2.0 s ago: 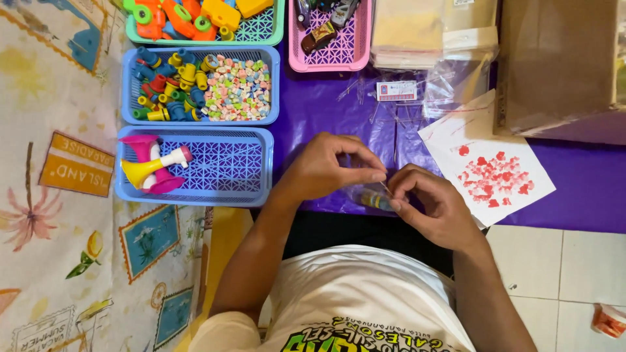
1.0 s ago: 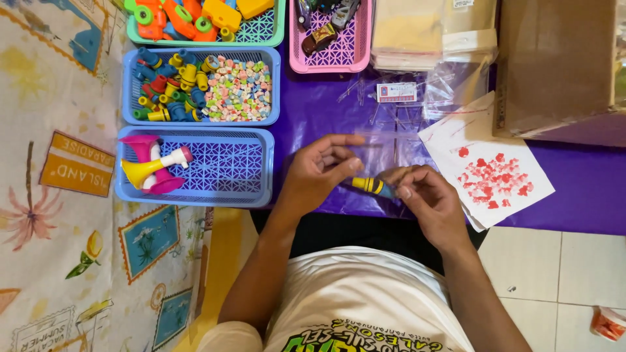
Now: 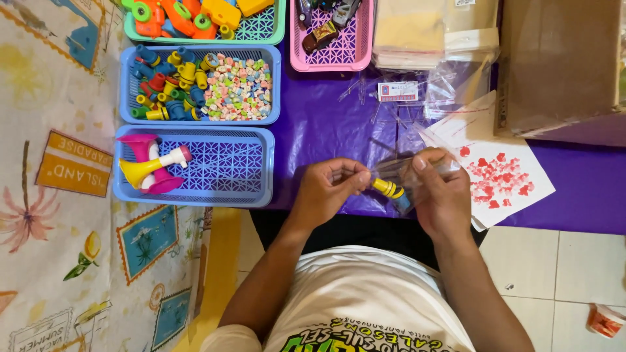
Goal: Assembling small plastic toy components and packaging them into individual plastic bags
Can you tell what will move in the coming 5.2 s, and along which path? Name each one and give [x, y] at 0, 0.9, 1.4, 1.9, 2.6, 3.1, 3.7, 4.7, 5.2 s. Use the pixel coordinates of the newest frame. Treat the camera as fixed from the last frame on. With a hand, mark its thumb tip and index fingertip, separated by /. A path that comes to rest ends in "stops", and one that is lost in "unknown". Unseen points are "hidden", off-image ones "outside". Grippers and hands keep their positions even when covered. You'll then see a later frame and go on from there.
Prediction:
clear bag with yellow and blue toy: [393, 186] [377, 185] [379, 184] [371, 185] [371, 188] [373, 191] [372, 178] stops
left hand: [367, 178]/[367, 173] [368, 165]/[366, 152] [365, 158]/[364, 151] [366, 162]/[366, 151] [369, 172]/[374, 159] [372, 176]/[375, 162] [353, 157]/[351, 138] [349, 150]/[346, 129] [349, 151]/[346, 130]
right hand: [417, 161]/[415, 163] [404, 164]/[403, 162] [410, 158]/[408, 160] [374, 165]/[369, 157] [377, 158]/[374, 155] [383, 159]/[384, 160] [477, 138]/[480, 139] [426, 115]/[417, 101] [417, 125]/[442, 56]

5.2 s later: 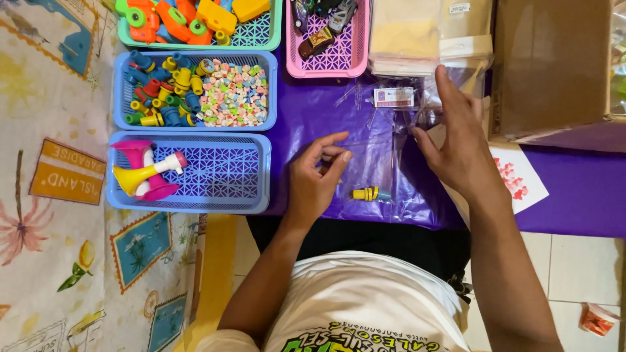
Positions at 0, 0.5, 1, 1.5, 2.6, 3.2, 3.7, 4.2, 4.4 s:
left hand: [347, 156]/[345, 135] [351, 159]/[347, 138] [350, 160]/[348, 139] [351, 160]/[348, 137] [348, 158]/[346, 135] [357, 162]/[358, 154] [359, 163]/[364, 152] [358, 160]/[362, 153] [355, 155]/[360, 150]
right hand: [415, 131]/[440, 64] [408, 145]/[470, 68] [439, 118]/[465, 69] [440, 125]/[456, 88] [398, 161]/[398, 153] [401, 164]/[400, 157] [395, 163]/[394, 153] [394, 158]/[388, 148] [390, 157]/[386, 146]

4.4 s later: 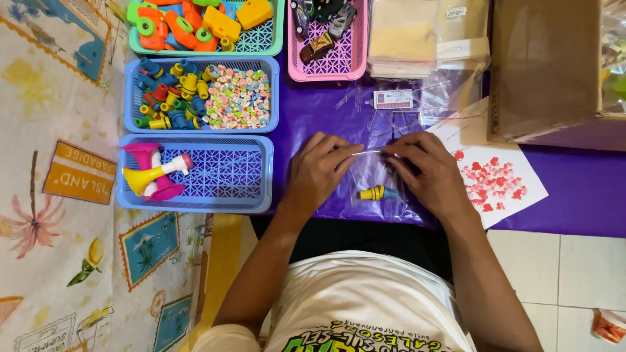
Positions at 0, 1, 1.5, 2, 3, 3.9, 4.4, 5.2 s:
clear bag with yellow and blue toy: [376, 184] [374, 185] [374, 184] [376, 183] [374, 174] [370, 178] [386, 172] [392, 165]
left hand: [354, 155]/[359, 150] [351, 157]/[356, 161] [350, 159]/[357, 161] [352, 162]/[359, 160] [331, 184]/[353, 162] [371, 161]/[365, 152] [387, 183]/[374, 116] [390, 167]/[377, 108]
right hand: [389, 157]/[384, 146] [382, 162]/[379, 158] [382, 159]/[379, 154] [385, 160]/[380, 156] [412, 161]/[389, 157] [383, 166]/[394, 135] [393, 164]/[396, 152] [399, 159]/[399, 153]

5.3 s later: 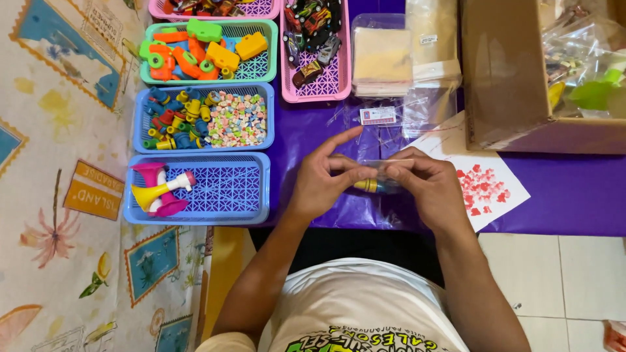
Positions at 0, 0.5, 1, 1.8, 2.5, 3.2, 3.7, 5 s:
clear bag with yellow and blue toy: [375, 180] [371, 182] [365, 176] [369, 186] [396, 193] [617, 58] [601, 76] [579, 72]
left hand: [370, 176]/[360, 129] [348, 165]/[350, 128] [356, 169]/[346, 132] [370, 177]/[361, 142] [362, 166]/[372, 156] [391, 207]/[394, 189] [391, 209]/[393, 190] [384, 133]/[389, 118]
right hand: [386, 171]/[384, 169] [389, 170]/[384, 172] [401, 165]/[392, 162] [381, 175]/[380, 178] [394, 205]/[398, 188] outside outside/[621, 68] [389, 99]/[386, 95]

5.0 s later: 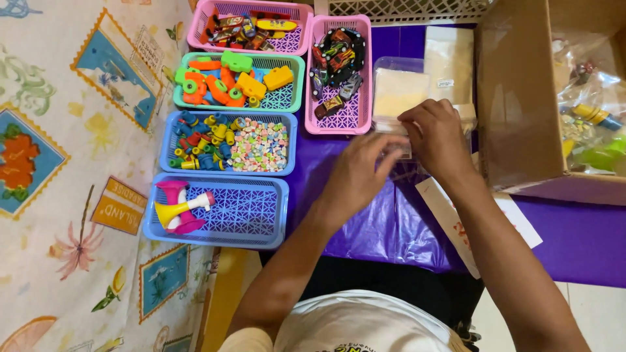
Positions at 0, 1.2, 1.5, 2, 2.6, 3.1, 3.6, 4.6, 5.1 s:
empty clear plastic bag: [401, 93] [399, 96] [399, 103] [382, 183] [364, 197] [353, 190] [345, 204] [350, 189] [349, 185]
left hand: [402, 156]/[407, 142] [382, 107]/[381, 107] [394, 94]/[389, 95] [369, 181]/[367, 172] [365, 190]/[361, 179] [359, 183]/[303, 143] [345, 172]/[328, 146] [347, 174]/[354, 144] [351, 173]/[350, 142]
right hand: [405, 125]/[403, 122] [402, 114]/[407, 102] [406, 107]/[409, 106] [397, 166]/[396, 158] [371, 194]/[378, 192] [379, 189]/[385, 193] [350, 216]/[337, 198] [356, 219]/[351, 180] [353, 219]/[342, 193]

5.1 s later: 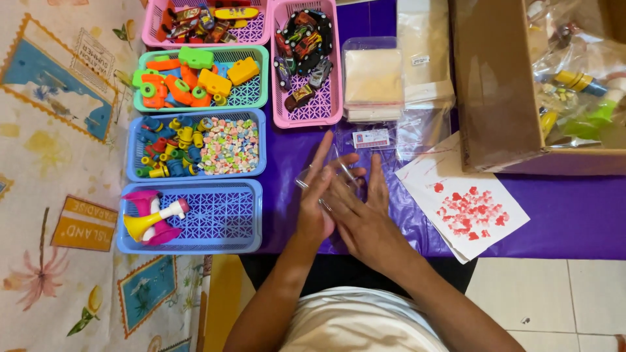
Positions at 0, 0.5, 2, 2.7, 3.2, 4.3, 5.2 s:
empty clear plastic bag: [329, 182] [326, 189] [331, 192] [318, 189] [313, 190] [325, 190] [325, 190]
small dark toy car: hidden hidden hidden hidden hidden [299, 51] [264, 99]
left hand: [327, 170]/[327, 136] [317, 172]/[321, 141] [308, 178]/[300, 154] [301, 185]/[284, 156] [277, 187]/[271, 151] [265, 166]/[259, 146] [253, 171]/[219, 138]
right hand: [336, 216]/[321, 191] [329, 218]/[318, 189] [333, 220]/[318, 209] [335, 218]/[315, 199] [332, 215]/[314, 194] [318, 66]/[301, 56] [273, 104]/[262, 75]

